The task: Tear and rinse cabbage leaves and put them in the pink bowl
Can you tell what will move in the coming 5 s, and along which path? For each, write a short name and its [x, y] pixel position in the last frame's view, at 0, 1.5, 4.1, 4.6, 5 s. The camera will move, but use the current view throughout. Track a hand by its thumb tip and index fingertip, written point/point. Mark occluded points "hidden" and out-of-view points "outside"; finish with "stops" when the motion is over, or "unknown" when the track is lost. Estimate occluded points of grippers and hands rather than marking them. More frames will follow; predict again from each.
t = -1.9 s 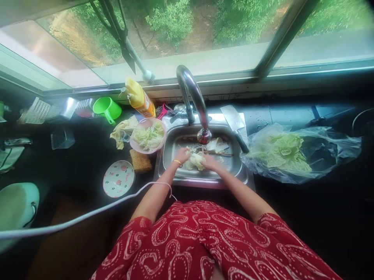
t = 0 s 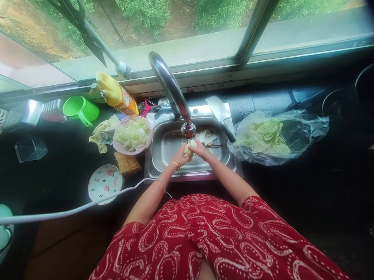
pale cabbage leaf: [189, 149] [193, 158] [176, 153] [169, 152] [172, 151]
left hand: [190, 158]/[189, 145] [192, 148]/[193, 149] [172, 146]/[173, 150] [164, 140]/[172, 148] [171, 143]/[173, 148]
right hand: [189, 147]/[190, 141] [192, 144]/[193, 148] [169, 150]/[175, 151] [165, 159]/[169, 157] [168, 156]/[170, 151]

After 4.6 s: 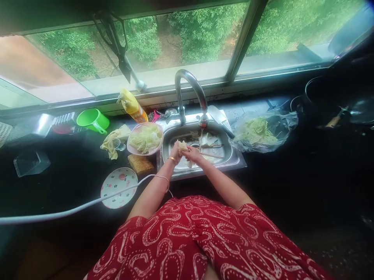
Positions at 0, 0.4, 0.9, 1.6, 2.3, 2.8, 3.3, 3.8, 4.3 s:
pale cabbage leaf: [183, 147] [185, 147] [184, 147] [145, 134] hidden hidden hidden hidden hidden
small cabbage leaf piece: hidden hidden hidden [190, 154] [199, 144] [196, 147] [195, 149] stops
left hand: [178, 138]/[184, 145] [183, 140]/[185, 145] [179, 139]/[183, 143] [152, 131]/[148, 129] [199, 144]/[198, 147] [197, 141]/[195, 146] unknown
right hand: [181, 152]/[183, 151] [182, 151]/[183, 147] [186, 146]/[188, 145] [190, 145]/[190, 143] [198, 142]/[199, 143] unknown

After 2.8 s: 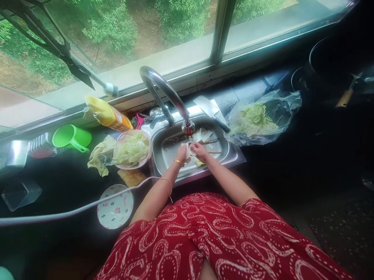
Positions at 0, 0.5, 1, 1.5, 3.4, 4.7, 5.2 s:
small cabbage leaf piece: [189, 151] [188, 153] [187, 156] [188, 156] [122, 147] hidden hidden
yellow-green cabbage leaf: [199, 162] [199, 162] [199, 162] [199, 162] [200, 159] [184, 151] [188, 153]

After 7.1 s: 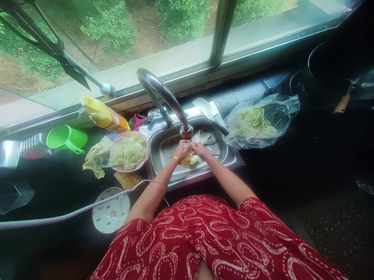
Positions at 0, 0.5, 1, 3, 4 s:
yellow-green cabbage leaf: [190, 159] [188, 157] [186, 162] [174, 146] [181, 148]
left hand: [189, 145]/[188, 142] [185, 142]/[185, 139] [191, 155]/[190, 157] [181, 145]/[176, 148] [184, 150]/[181, 142]

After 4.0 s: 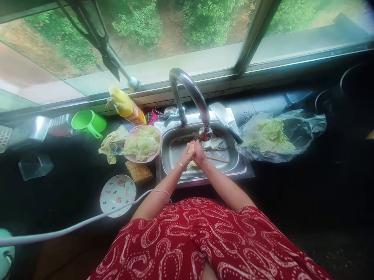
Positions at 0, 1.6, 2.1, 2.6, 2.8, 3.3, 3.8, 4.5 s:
pale yellow cabbage leaf: [192, 165] [199, 148] [196, 156] [205, 156] [206, 154] [202, 155] [199, 155] [182, 156]
left hand: [194, 151]/[192, 142] [204, 152]/[202, 148] [194, 148]/[197, 156] [201, 152]/[200, 153] [198, 153]/[197, 149] [198, 152]/[194, 149] [196, 151]/[193, 149] [173, 154]/[169, 149]
right hand: [194, 140]/[188, 141] [197, 156]/[198, 146] [194, 159]/[195, 152] [205, 147]/[208, 151] [208, 146]/[210, 148] [201, 153]/[198, 150] [202, 150]/[203, 150] [184, 154]/[183, 149]

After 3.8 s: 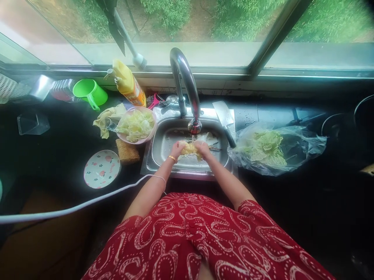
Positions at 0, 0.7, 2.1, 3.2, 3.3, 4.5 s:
pale yellow cabbage leaf: [189, 149] [172, 146] [132, 130] [129, 127] [130, 127] [127, 119]
left hand: [187, 145]/[185, 143] [163, 142]/[160, 136] [136, 130]/[131, 128] [126, 117]/[124, 119] [127, 119]/[126, 120] [124, 119]/[121, 116]
right hand: [193, 145]/[194, 146] [173, 144]/[174, 139] [129, 129]/[132, 128] [125, 119]/[131, 120] [128, 119]/[132, 121] [130, 115]/[131, 117]

